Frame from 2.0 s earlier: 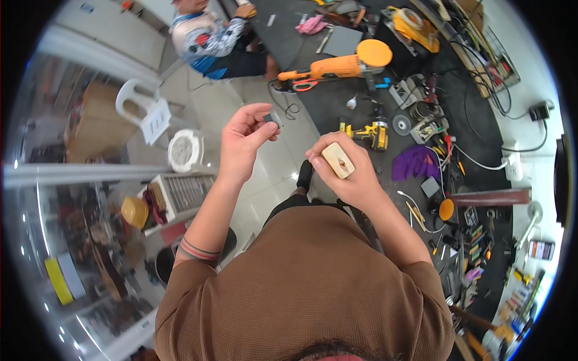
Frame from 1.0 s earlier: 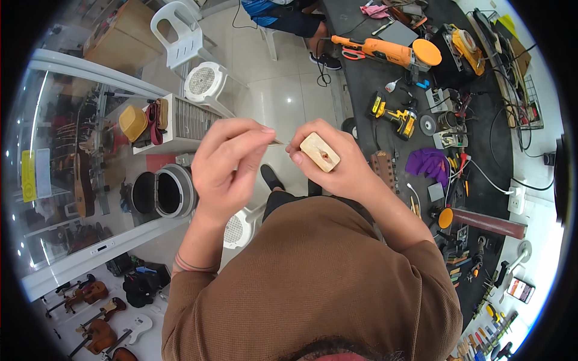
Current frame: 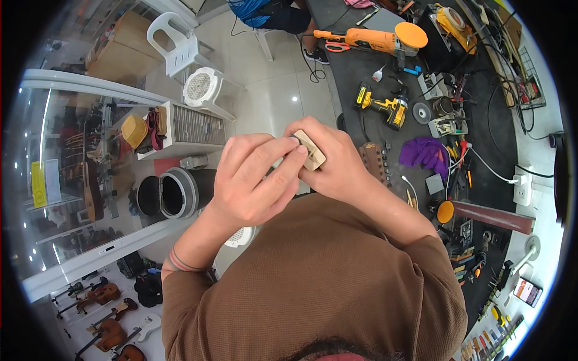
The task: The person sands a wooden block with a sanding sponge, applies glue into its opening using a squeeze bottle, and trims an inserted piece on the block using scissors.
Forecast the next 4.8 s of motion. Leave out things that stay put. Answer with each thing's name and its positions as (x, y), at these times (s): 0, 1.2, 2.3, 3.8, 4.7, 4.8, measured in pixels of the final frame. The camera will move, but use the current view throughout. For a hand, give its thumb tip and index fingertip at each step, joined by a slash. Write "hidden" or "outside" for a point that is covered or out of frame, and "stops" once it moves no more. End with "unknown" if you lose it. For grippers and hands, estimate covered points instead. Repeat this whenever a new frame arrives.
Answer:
wooden block with a slot: (309, 151) (321, 157) (322, 162) (326, 172) (324, 161) (323, 164)
left hand: (286, 170)/(298, 151) (299, 179)/(316, 166) (295, 185)/(317, 171) (296, 189)/(314, 175) (294, 171)/(308, 156) (274, 153)/(284, 138)
right hand: (287, 162)/(289, 137) (301, 165)/(305, 143) (301, 178)/(301, 152) (304, 179)/(306, 154) (303, 177)/(304, 154) (304, 173)/(306, 152)

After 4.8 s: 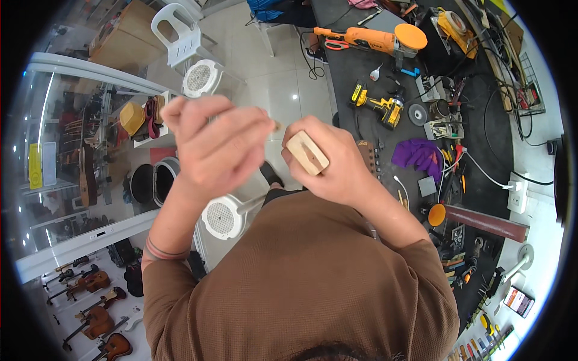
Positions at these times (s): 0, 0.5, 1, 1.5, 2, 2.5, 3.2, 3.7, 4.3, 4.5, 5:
wooden block with a slot: (307, 153) (289, 152) (257, 142) (242, 138) (238, 133) (225, 122) (180, 116) (258, 51) (341, 18) (346, 14) (342, 17)
small folded piece of sandpaper: (275, 125) (247, 120) (221, 115) (207, 130) (199, 140) (194, 146) hidden hidden hidden hidden hidden
left hand: (258, 139)/(267, 123) (257, 172)/(268, 156) (210, 132)/(209, 112) (216, 161)/(221, 146) (167, 114)/(167, 103) (191, 148)/(192, 144) (180, 163)/(181, 162) (235, 69)/(240, 72) (319, 13)/(321, 13) (349, 2)/(351, 2) outside
right hand: (288, 161)/(290, 140) (269, 161)/(268, 136) (240, 150)/(242, 132) (225, 150)/(224, 126) (221, 143)/(222, 127) (214, 132)/(214, 126) (172, 120)/(175, 111) (246, 52)/(253, 45) (329, 14)/(335, 11) (339, 11)/(345, 7) (339, 16)/(346, 12)

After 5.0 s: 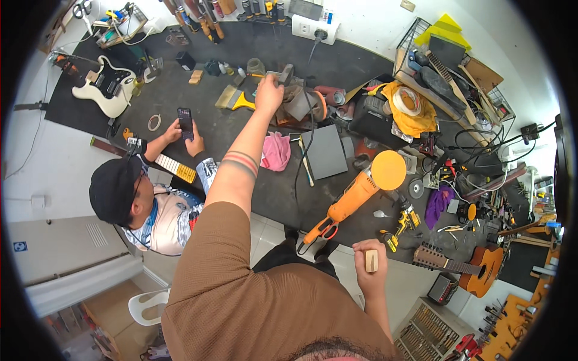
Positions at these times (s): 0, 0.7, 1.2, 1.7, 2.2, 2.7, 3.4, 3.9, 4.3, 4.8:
wooden block with a slot: (371, 261) (358, 243) (361, 233) (403, 269) (410, 284) hidden hidden (414, 292) stops
gray and blue sanding block: (284, 75) (252, 104) (372, 258) (451, 312) (467, 318) (462, 328) (464, 328) (467, 328) (463, 330) (471, 330)
left hand: (282, 87)/(275, 79) (247, 115)/(250, 96) (338, 232)/(338, 184) (407, 298)/(435, 288) (416, 301)/(440, 289) (414, 305)/(440, 294) (420, 306)/(446, 297) (422, 311)/(447, 303) (420, 314)/(447, 305) (425, 308)/(450, 299)
right hand: (355, 252)/(362, 249) (342, 237)/(347, 233) (346, 237)/(355, 225) (386, 278)/(398, 262) (397, 293)/(410, 279) (395, 296)/(407, 281) (397, 300)/(411, 284) (397, 303)/(407, 288) (401, 302)/(414, 287) (400, 302)/(412, 287)

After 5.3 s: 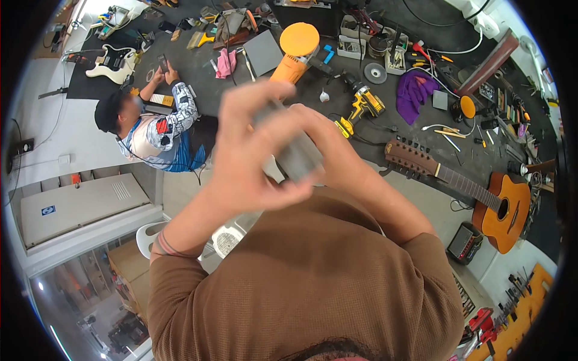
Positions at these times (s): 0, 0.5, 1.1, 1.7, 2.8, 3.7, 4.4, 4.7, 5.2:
wooden block with a slot: hidden hidden (314, 140) (310, 135) (308, 155) (298, 109) (270, 82) (266, 86) (261, 95)
gray and blue sanding block: (289, 143) (294, 163) (286, 149) (272, 110) (228, 133) (214, 105) (239, 24) (246, 6) (246, 6)
left hand: (302, 148)/(293, 95) (304, 170)/(305, 123) (305, 163)/(299, 113) (290, 130)/(281, 82) (247, 140)/(221, 112) (217, 102)/(213, 104) (249, 26)/(240, 21) (244, 40)/(246, 30) (258, 39)/(257, 31)
right hand: (285, 152)/(283, 115) (284, 160)/(282, 123) (287, 156)/(286, 122) (293, 147)/(292, 124) (286, 159)/(283, 149) (283, 118)/(282, 108) (259, 86)/(262, 76) (258, 89)/(260, 80) (253, 97)/(255, 87)

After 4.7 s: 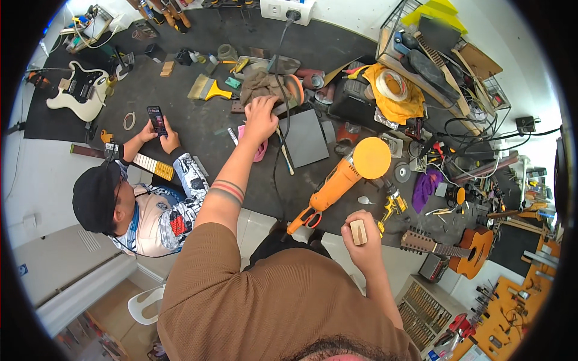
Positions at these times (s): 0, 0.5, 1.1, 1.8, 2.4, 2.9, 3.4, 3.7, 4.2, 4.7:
wooden block with a slot: (359, 232) (356, 244) (358, 253) (390, 286) (396, 284) (402, 288) (401, 286) (401, 285) (400, 290) (404, 290)
dark sanding sponge with green edge: hidden hidden (246, 145) (385, 308) (393, 300) (399, 303) (404, 306) (403, 296) (401, 303) (401, 309)
left hand: (274, 113)/(277, 98) (290, 114)/(287, 100) (225, 137)/(256, 129) (375, 310)/(402, 308) (386, 304)/(410, 300) (389, 304)/(413, 297) (394, 307)/(418, 301) (394, 303)/(418, 297) (393, 306)/(416, 301) (393, 307)/(415, 302)
right hand: (343, 229)/(350, 223) (340, 239)/(347, 233) (342, 250)/(348, 243) (373, 292)/(384, 284) (383, 290)/(395, 284) (385, 294)/(398, 284) (385, 299)/(399, 286) (383, 299)/(397, 283) (384, 297)/(398, 285) (387, 296)/(403, 287)

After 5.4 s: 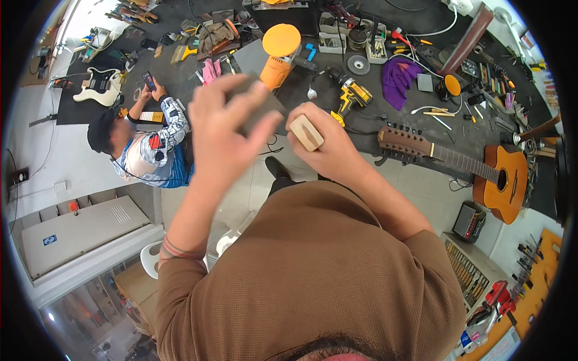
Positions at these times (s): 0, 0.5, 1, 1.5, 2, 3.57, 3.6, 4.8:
wooden block with a slot: (306, 133) (305, 129) (313, 134) hidden hidden (320, 135) (322, 136) (322, 123)
dark sanding sponge with green edge: (257, 108) (271, 120) (283, 128) (307, 152) (304, 139) (295, 111) (297, 113) (233, 77)
left hand: (275, 128)/(271, 96) (295, 159)/(305, 125) (298, 152)/(299, 117) (304, 154)/(311, 119) (309, 157)/(320, 124) (308, 146)/(322, 107) (309, 148)/(323, 110) (252, 85)/(236, 60)
right hand: (289, 144)/(289, 123) (283, 155)/(282, 120) (286, 156)/(284, 114) (287, 153)/(283, 109) (290, 154)/(290, 117) (294, 150)/(293, 113) (295, 149)/(294, 111) (303, 134)/(305, 115)

